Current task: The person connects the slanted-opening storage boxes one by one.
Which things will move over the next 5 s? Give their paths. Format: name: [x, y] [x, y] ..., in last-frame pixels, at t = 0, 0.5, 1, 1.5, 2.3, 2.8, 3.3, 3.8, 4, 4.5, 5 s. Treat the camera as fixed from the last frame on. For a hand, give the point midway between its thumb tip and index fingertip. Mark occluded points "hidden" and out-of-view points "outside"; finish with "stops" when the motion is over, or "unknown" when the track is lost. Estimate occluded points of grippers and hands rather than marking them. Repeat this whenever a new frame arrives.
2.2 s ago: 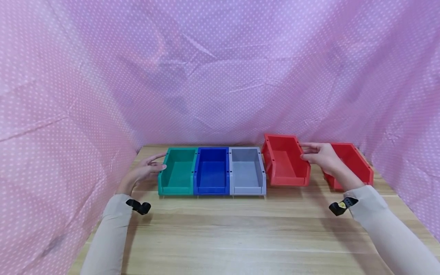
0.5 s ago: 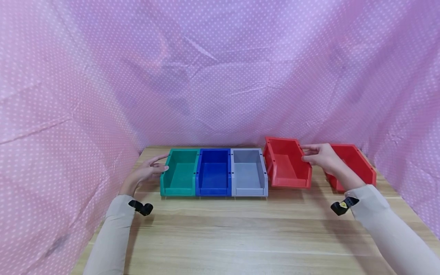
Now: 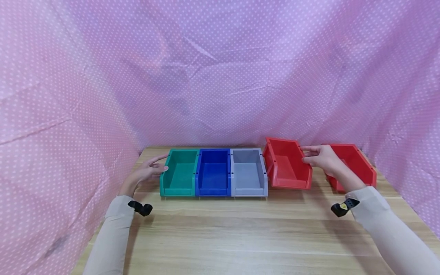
right hand: [302, 154] [301, 154] [301, 154] [300, 153] [299, 154] [299, 153] [279, 147] [272, 161] [270, 162] stops

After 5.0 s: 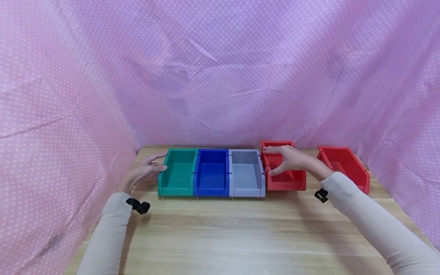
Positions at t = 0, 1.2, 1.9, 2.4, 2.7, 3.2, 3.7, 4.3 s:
right hand: [266, 163] [264, 167] [263, 170] [263, 171] [262, 172] [267, 167] [347, 152] [359, 160]

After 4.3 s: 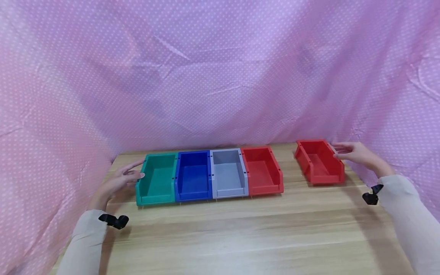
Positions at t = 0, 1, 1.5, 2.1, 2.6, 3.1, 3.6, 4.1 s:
red plastic storage bin: [320, 162] [317, 161] [310, 152] [300, 157] [299, 159] stops
right hand: [335, 151] [331, 152] [323, 144] [313, 147] stops

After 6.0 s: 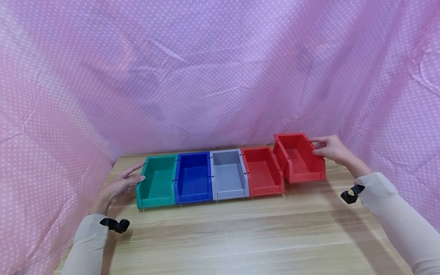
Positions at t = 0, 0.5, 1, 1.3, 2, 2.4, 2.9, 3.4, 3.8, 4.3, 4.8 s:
red plastic storage bin: [299, 158] [299, 160] [297, 164] [296, 168] [296, 168] [296, 169] [300, 160] stops
right hand: [311, 147] [310, 150] [303, 148] [294, 153] [307, 153] [306, 155] [312, 148] stops

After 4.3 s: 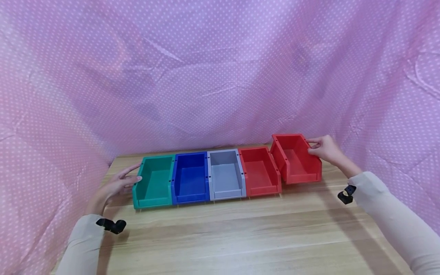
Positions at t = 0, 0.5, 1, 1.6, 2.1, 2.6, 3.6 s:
right hand: [308, 147] [307, 148] [306, 146] [304, 146] [282, 157] [279, 161] [277, 163]

